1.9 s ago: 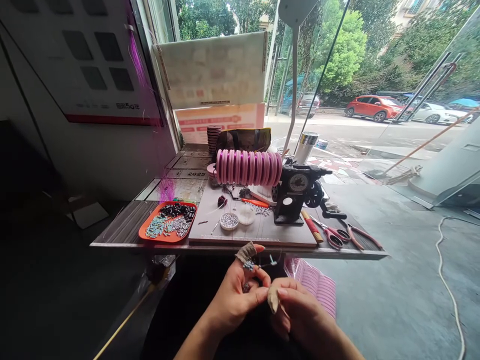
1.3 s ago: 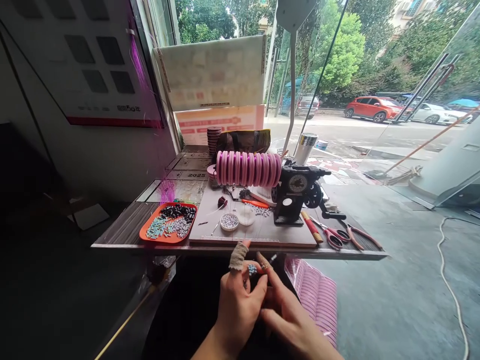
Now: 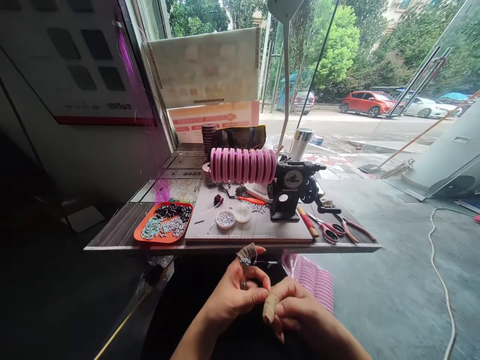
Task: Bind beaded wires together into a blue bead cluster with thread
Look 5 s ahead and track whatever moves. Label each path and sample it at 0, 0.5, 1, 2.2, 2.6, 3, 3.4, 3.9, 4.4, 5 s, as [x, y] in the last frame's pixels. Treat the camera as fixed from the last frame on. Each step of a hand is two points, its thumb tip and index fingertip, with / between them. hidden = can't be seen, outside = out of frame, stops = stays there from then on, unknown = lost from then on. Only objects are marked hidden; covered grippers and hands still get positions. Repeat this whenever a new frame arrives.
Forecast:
bunch of blue beaded wires: [245, 262] [246, 265] [250, 271] [228, 272] [211, 286] [206, 281] [178, 271] [197, 281] [206, 290] [202, 288]
left hand: [272, 292]/[264, 251] [270, 279]/[258, 243] [256, 273]/[252, 245] [242, 281]/[241, 271] [219, 285]/[225, 294] [200, 276]/[206, 292] [197, 272]/[199, 263] [206, 286]/[212, 284] [209, 290]/[216, 306] [215, 287]/[213, 304]
right hand: [273, 310]/[263, 323] [282, 320]/[248, 301] [261, 317]/[252, 254] [268, 294]/[258, 281] [235, 295]/[220, 270] [229, 300]/[242, 318] [255, 228]/[254, 237] [235, 281]/[233, 295] [227, 306]/[236, 321] [227, 301]/[234, 315]

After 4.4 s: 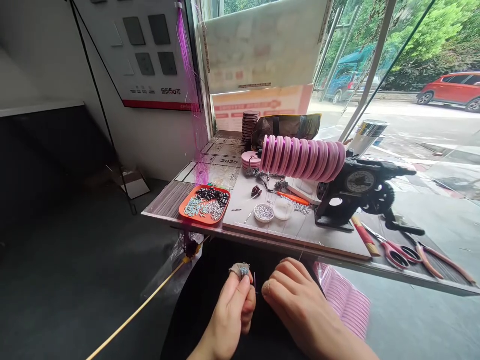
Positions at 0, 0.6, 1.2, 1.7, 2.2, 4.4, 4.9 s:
bunch of blue beaded wires: [245, 272] [240, 269] [244, 268] [238, 268] [246, 279] [245, 272] [220, 262]
left hand: [250, 273]/[252, 290] [254, 272]/[250, 287] [253, 269]/[245, 292] [253, 270]/[250, 284] [252, 282]/[255, 294] [256, 276]/[258, 276] [210, 232]/[207, 256]
right hand: [267, 294]/[276, 311] [265, 289]/[272, 305] [266, 288]/[272, 305] [268, 289]/[272, 306] [270, 276]/[277, 296] [259, 279]/[258, 263] [270, 292]/[283, 315]

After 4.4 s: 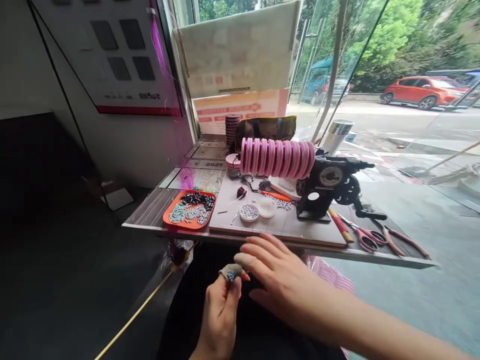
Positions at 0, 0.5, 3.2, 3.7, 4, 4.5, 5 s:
bunch of blue beaded wires: [231, 276] [204, 270] [235, 266] [231, 266] [234, 265] [169, 251] [218, 272]
left hand: [241, 278]/[245, 278] [193, 241]/[191, 265] [246, 268]/[244, 276] [244, 265]/[243, 272] [243, 265]/[244, 274] [180, 241]/[180, 252] [249, 275]/[248, 282]
right hand: [243, 281]/[242, 266] [255, 293]/[268, 314] [258, 267]/[266, 289] [255, 274]/[251, 251] [249, 278]/[254, 278] [259, 286]/[271, 308] [253, 282]/[254, 291]

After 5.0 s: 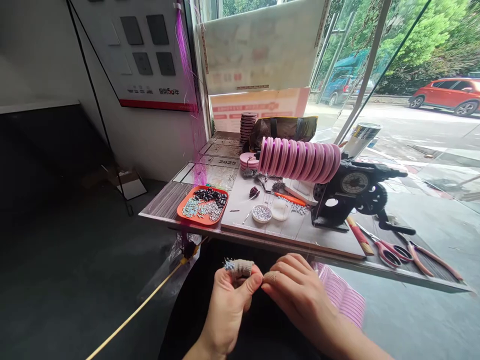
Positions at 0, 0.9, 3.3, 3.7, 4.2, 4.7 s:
bunch of blue beaded wires: [230, 267] [224, 253] [207, 247] [205, 190] hidden hidden
left hand: [263, 274]/[260, 281] [261, 254]/[260, 253] [232, 241]/[231, 249] [209, 198]/[212, 198] [207, 209]/[212, 209] [215, 206]/[217, 208]
right hand: [266, 282]/[265, 290] [273, 260]/[270, 265] [256, 274]/[252, 284] [258, 277]/[259, 286] unknown

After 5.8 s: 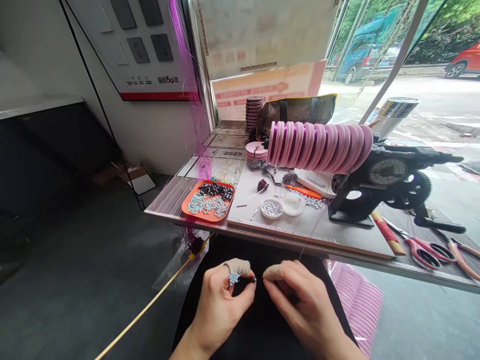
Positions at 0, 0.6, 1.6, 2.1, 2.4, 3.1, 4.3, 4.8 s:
bunch of blue beaded wires: [233, 278] [236, 269] [244, 266] [244, 269] [249, 272] [253, 275] [244, 272] [220, 246]
small black bead: [253, 280] [263, 277] [265, 285] [266, 289] [264, 291] hidden hidden hidden
left hand: [253, 282]/[254, 279] [261, 283]/[258, 272] [254, 267]/[253, 286] [261, 274]/[257, 284] [263, 277]/[261, 287] [265, 277]/[264, 290] [257, 269]/[258, 278] [229, 246]/[228, 254]
right hand: [270, 280]/[267, 290] [269, 280]/[260, 286] [277, 279]/[275, 288] [276, 286]/[270, 297] [274, 290]/[269, 301] [272, 289]/[264, 297] [269, 280]/[263, 275] [283, 285]/[281, 298]

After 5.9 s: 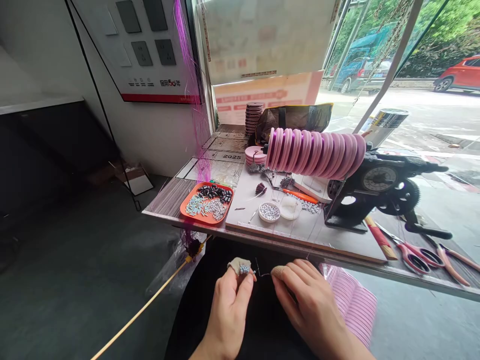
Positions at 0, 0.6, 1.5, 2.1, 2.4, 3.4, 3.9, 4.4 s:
bunch of blue beaded wires: [245, 269] [241, 269] [241, 270] [235, 266] [236, 264] [274, 262] [246, 276] [217, 281]
left hand: [251, 272]/[253, 285] [251, 269]/[256, 274] [273, 283]/[263, 277] [257, 272]/[256, 272] [263, 277]/[260, 280] [302, 273]/[293, 266] [275, 314]/[261, 296] [236, 313]/[226, 301]
right hand: [278, 276]/[273, 285] [269, 282]/[263, 268] [278, 281]/[271, 285] [278, 277]/[270, 281] [282, 286]/[269, 286] [336, 248]/[314, 220] [298, 310]/[282, 300] [318, 295]/[322, 310]

